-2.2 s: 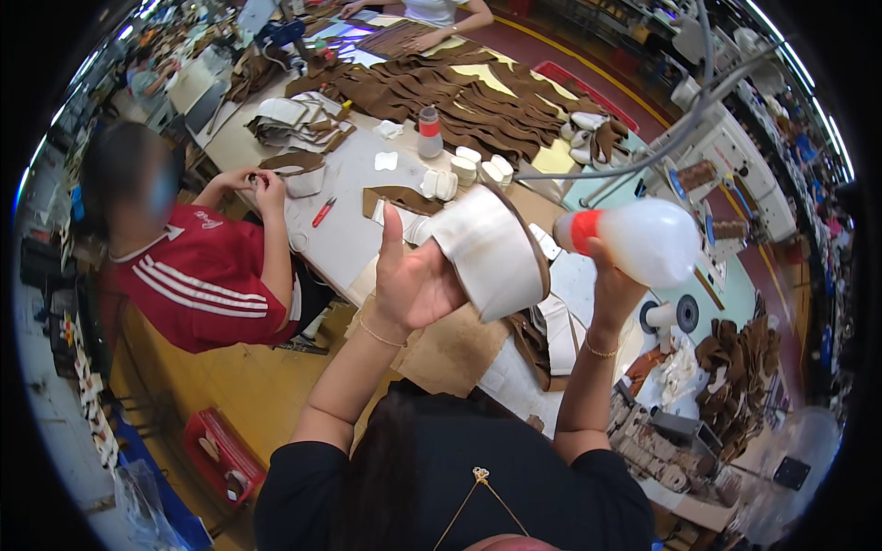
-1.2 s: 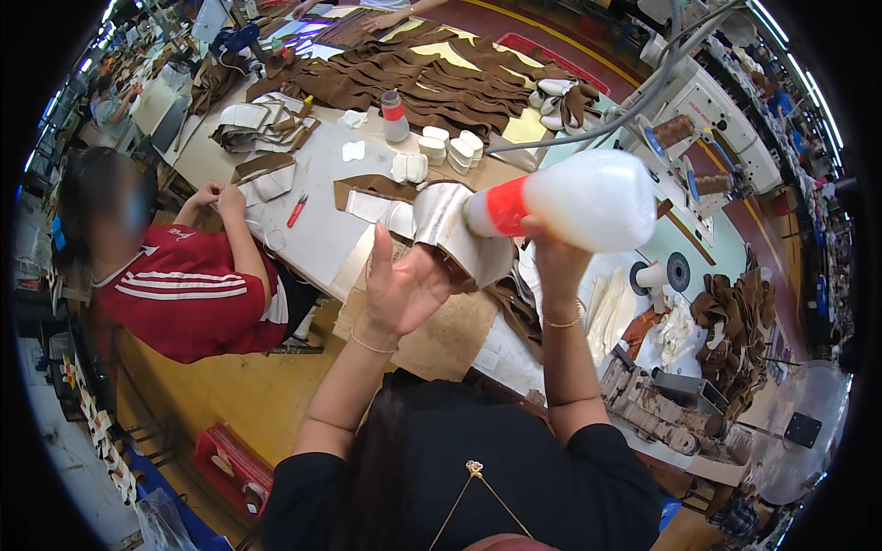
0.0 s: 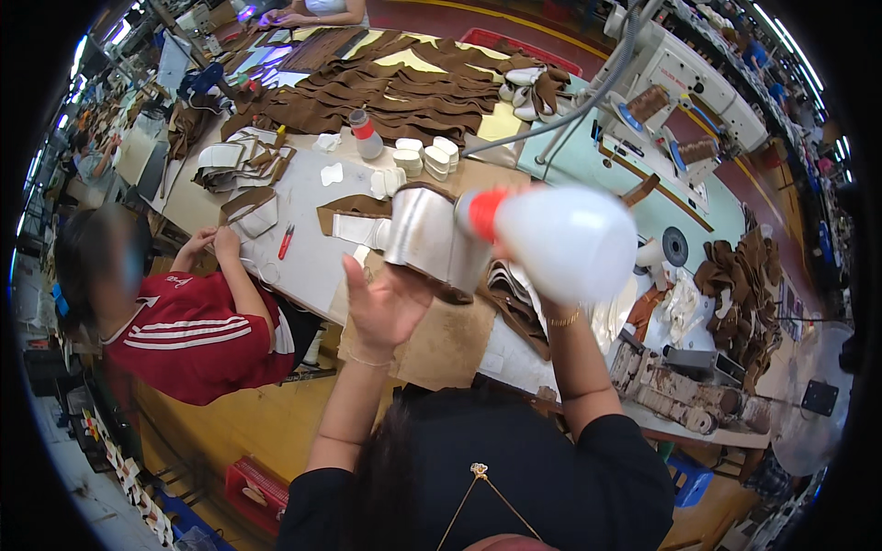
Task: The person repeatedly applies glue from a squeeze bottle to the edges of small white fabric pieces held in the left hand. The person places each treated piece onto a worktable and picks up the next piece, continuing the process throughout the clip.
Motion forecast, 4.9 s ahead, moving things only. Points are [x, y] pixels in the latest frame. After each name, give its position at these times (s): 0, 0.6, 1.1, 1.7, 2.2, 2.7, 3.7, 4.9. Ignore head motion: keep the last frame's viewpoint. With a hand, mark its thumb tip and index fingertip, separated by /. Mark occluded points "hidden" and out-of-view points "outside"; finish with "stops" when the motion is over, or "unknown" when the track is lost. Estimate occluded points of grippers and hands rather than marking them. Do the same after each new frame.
translucent glue bottle with red band: [551, 237] [567, 188] [543, 235] [561, 240] [559, 244] [551, 246] [546, 278] [504, 186]
white fabric piece with brown edge: [434, 241] [421, 254] [427, 247] [423, 248] [429, 262] [419, 274] [429, 252] [428, 279]
left hand: [325, 254]/[423, 219] [352, 257]/[408, 224] [353, 249]/[436, 225] [329, 252]/[426, 222] [348, 259]/[427, 232] [331, 264]/[412, 235] [340, 245]/[447, 228] [321, 259]/[433, 228]
right hand: [505, 234]/[527, 186] [503, 231]/[525, 198] [481, 269]/[503, 210] [507, 251]/[529, 216] [493, 271]/[520, 221] [489, 251]/[516, 213] [484, 304]/[497, 253] [453, 222]/[474, 189]

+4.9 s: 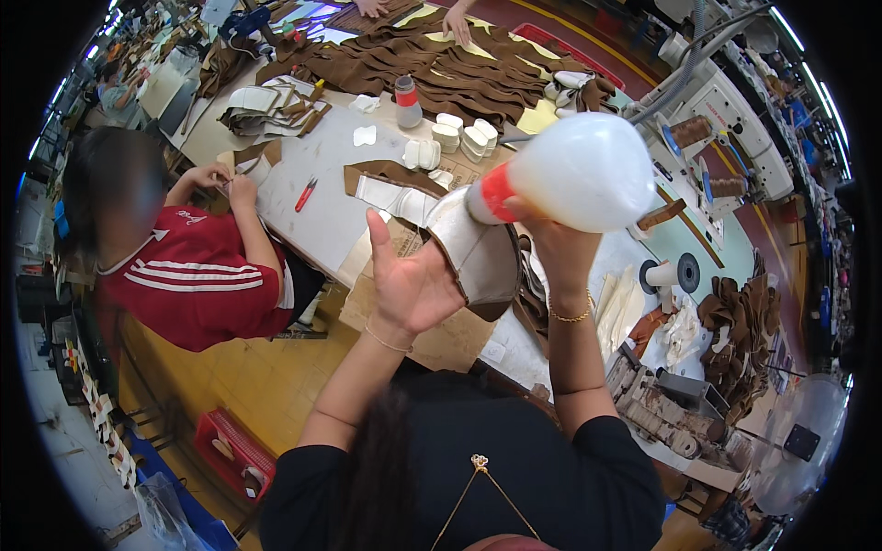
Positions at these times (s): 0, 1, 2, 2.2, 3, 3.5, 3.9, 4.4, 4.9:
translucent glue bottle with red band: [565, 176] [591, 244] [630, 279] [634, 303] [576, 289] [646, 257] [645, 226] [630, 243] [610, 255]
white fabric piece with brown edge: [475, 251] [328, 180] [382, 237] stops
white fabric piece with brown edge: [532, 280] [532, 280] [549, 293] [552, 302] [500, 299] [477, 254] [494, 266] [494, 235] [497, 214]
left hand: [362, 212]/[481, 203] [259, 187]/[313, 156] [520, 262]/[516, 264] [538, 252]/[522, 264] [501, 277]/[518, 278] [466, 231]/[495, 224] [482, 230]/[501, 220] [454, 205]/[504, 199] [427, 184]/[522, 188]
right hand: [509, 200]/[535, 173] [570, 261]/[582, 236] [632, 280]/[627, 274] [636, 304]/[633, 293] [603, 274]/[566, 277] [663, 283]/[636, 236] [595, 245]/[620, 221] [597, 248]/[613, 213] [574, 270]/[580, 214]

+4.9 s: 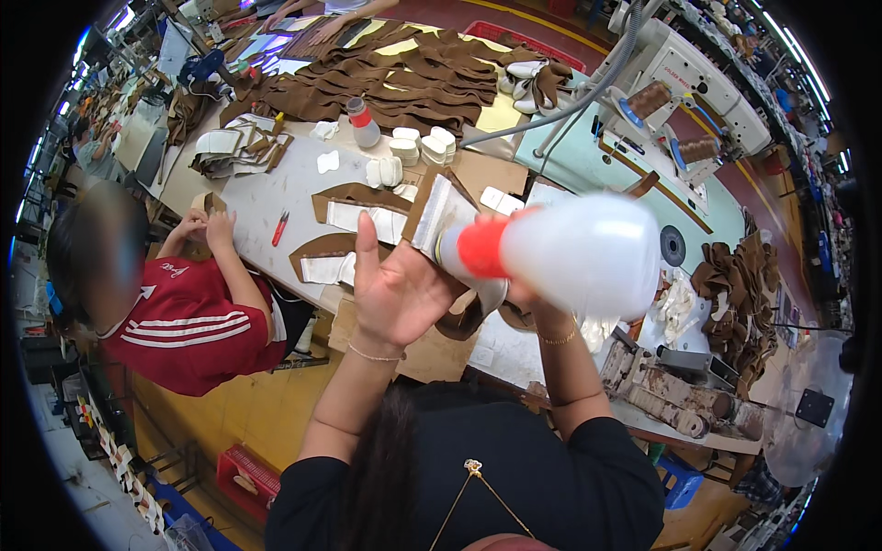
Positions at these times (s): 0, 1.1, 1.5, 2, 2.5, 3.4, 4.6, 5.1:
translucent glue bottle with red band: [558, 253] [611, 181] [543, 135] [549, 210] [622, 232] [540, 281] [579, 139] [586, 212]
white fabric piece with brown edge: [444, 227] [416, 184] [350, 237] [272, 246] [297, 259] [344, 286] [386, 235] [380, 138]
left hand: [360, 215]/[459, 198] [314, 193]/[426, 176] [335, 218]/[441, 196] [304, 199]/[455, 186] [327, 208]/[431, 187] [359, 271]/[437, 219] [355, 263]/[424, 229] [338, 209]/[435, 204]
right hand: [519, 276]/[521, 215] [576, 196]/[594, 172] [461, 184]/[491, 134] [498, 223]/[492, 180] [572, 277]/[587, 173] [495, 247]/[520, 198] [512, 183]/[530, 154] [536, 232]/[562, 195]

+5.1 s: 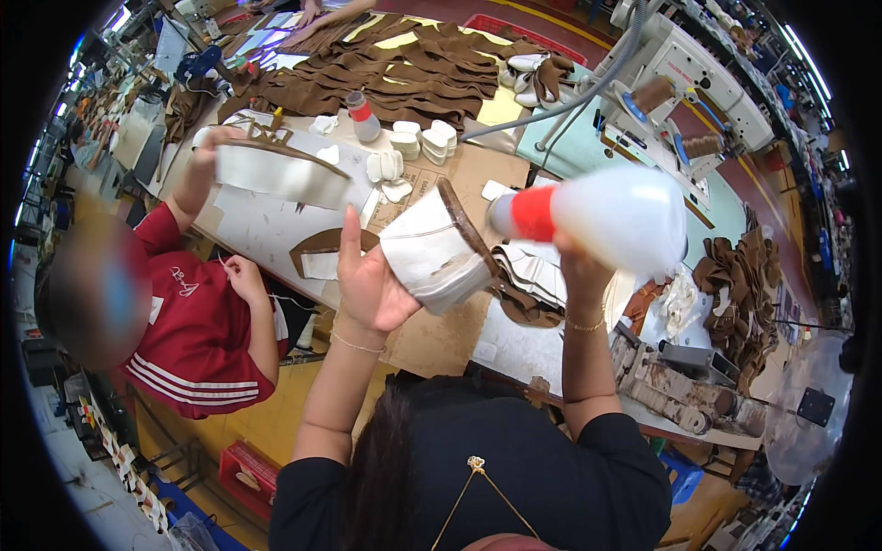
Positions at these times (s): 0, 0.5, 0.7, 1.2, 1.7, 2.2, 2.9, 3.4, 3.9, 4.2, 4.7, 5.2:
translucent glue bottle with red band: [595, 218] [600, 215] [547, 230] [595, 214] [600, 223] [578, 225] [545, 189] [534, 250] [585, 188] [581, 184] [472, 241] [574, 196]
white fabric piece with brown edge: [438, 251] [446, 231] [443, 220] [446, 240] [459, 241] [444, 248] [448, 237] [436, 223] [443, 237] [436, 237] [436, 251] [437, 263]
left hand: [342, 212]/[441, 206] [357, 215]/[454, 209] [367, 215]/[468, 212] [360, 212]/[452, 203] [363, 237]/[466, 223] [346, 246]/[438, 223] [364, 221]/[458, 208] [347, 216]/[452, 200] [351, 227]/[448, 206] [344, 223]/[434, 204] [348, 212]/[417, 195] [368, 223]/[427, 215]
right hand: [545, 238]/[571, 199] [535, 230]/[555, 198] [481, 262]/[499, 213] [525, 261]/[545, 214] [523, 240]/[543, 205] [525, 226]/[548, 194] [489, 219]/[510, 191] [477, 269]/[487, 223] [534, 212]/[546, 182] [530, 183]/[544, 169] [471, 227]/[502, 186] [499, 224]/[537, 183]

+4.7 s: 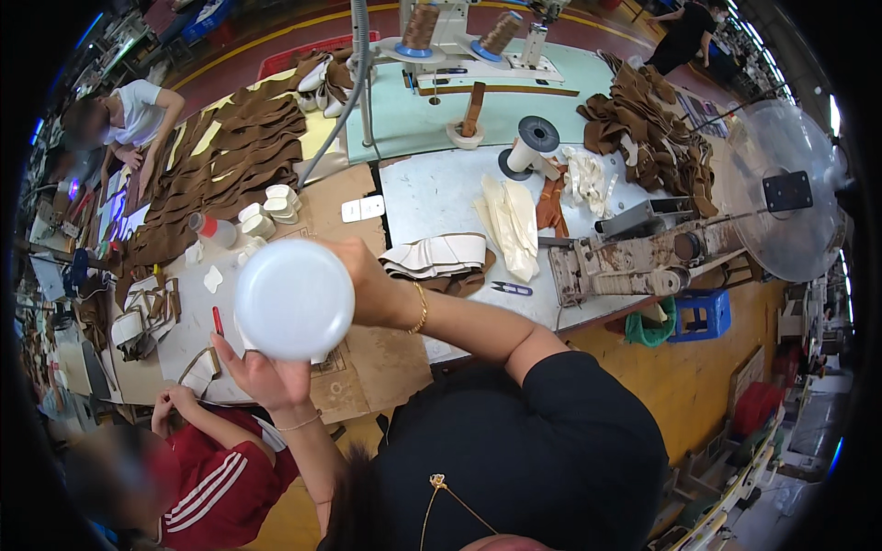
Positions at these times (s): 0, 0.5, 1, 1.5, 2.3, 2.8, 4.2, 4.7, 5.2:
translucent glue bottle with red band: [294, 299] [347, 192] [387, 273] [375, 196] [354, 207] [352, 245] [388, 278] [369, 200] [362, 240]
white fabric piece with brown edge: [302, 312] [309, 322] [310, 310] [316, 310] [307, 316] [284, 303] [287, 301] [296, 300] [300, 309]
left hand: [212, 339]/[250, 285] [236, 332]/[275, 290] [247, 329]/[293, 281] [250, 337]/[287, 286] [231, 346]/[271, 292] [232, 342]/[286, 286] [224, 362]/[275, 288] [234, 361]/[278, 295] [228, 355]/[276, 290]
right hand: [287, 288]/[282, 237] [296, 272]/[307, 211] [343, 274]/[339, 248] [336, 239]/[347, 211] [329, 239]/[343, 210] [330, 295]/[323, 262] [334, 280]/[329, 243] [326, 255]/[333, 219] [329, 286]/[327, 235]

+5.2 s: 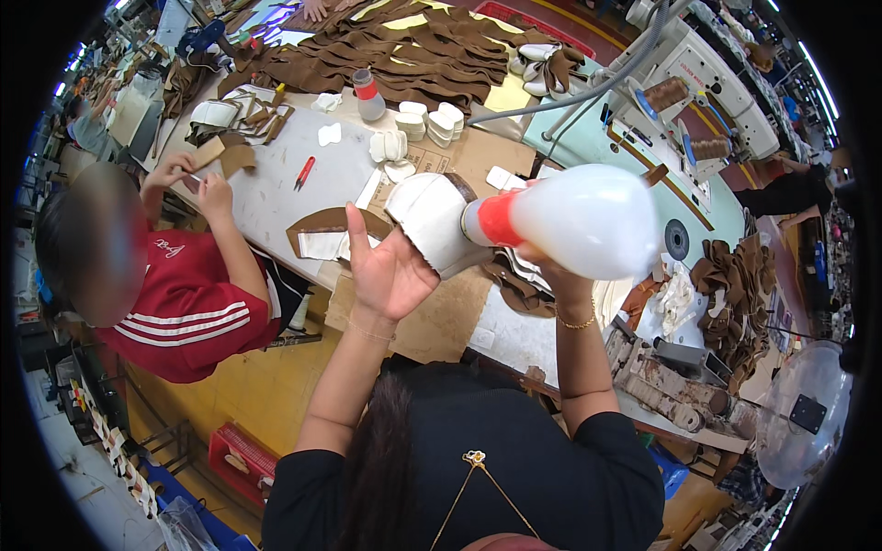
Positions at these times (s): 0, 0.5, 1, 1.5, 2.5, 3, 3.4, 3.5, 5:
translucent glue bottle with red band: [568, 220] [540, 236] [610, 248] [626, 268] [580, 278] [593, 282] [644, 312] [654, 318] [654, 308]
white fabric piece with brown edge: [436, 223] [443, 207] [359, 148] [367, 181] [369, 191] stops
white fabric piece with brown edge: [524, 277] [524, 277] [524, 277] [524, 277] [534, 270] [532, 284] [572, 294] [578, 295] [572, 395]
left hand: [342, 207]/[438, 191] [341, 222]/[456, 198] [271, 152]/[370, 117] [359, 175]/[382, 173] [484, 259]/[482, 257] [477, 254]/[481, 252] [496, 238]/[500, 229] [500, 232]/[504, 220] [519, 301]/[533, 283]
right hand: [511, 230]/[539, 191] [477, 266]/[496, 206] [591, 271]/[609, 221] [622, 286]/[642, 246] [589, 258]/[578, 273] [597, 277]/[590, 274] [664, 315]/[629, 304] [675, 323]/[634, 308] [618, 306]/[632, 280]

